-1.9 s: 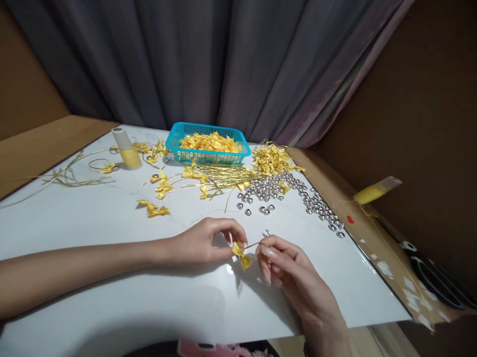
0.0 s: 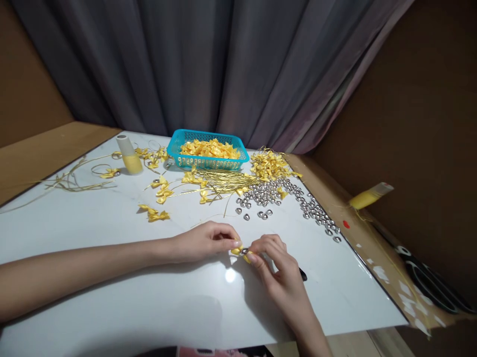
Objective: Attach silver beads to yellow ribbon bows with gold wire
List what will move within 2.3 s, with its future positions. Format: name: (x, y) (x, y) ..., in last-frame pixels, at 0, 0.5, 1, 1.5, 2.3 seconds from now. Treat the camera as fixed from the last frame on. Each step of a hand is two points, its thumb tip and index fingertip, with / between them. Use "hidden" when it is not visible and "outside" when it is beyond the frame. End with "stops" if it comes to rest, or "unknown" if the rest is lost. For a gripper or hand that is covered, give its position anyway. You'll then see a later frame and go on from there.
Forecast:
yellow ribbon bow with silver bead and gold wire: (241, 253) (243, 255) (240, 257) (246, 243) hidden
left hand: (242, 244)/(239, 252) (240, 245)/(240, 257) (240, 244)/(240, 256) (245, 250)/(245, 257) (277, 161)/(274, 161)
right hand: (252, 251)/(249, 261) (248, 255)/(247, 259) (247, 254)/(247, 250) (258, 248)/(254, 243) (290, 241)/(279, 238)

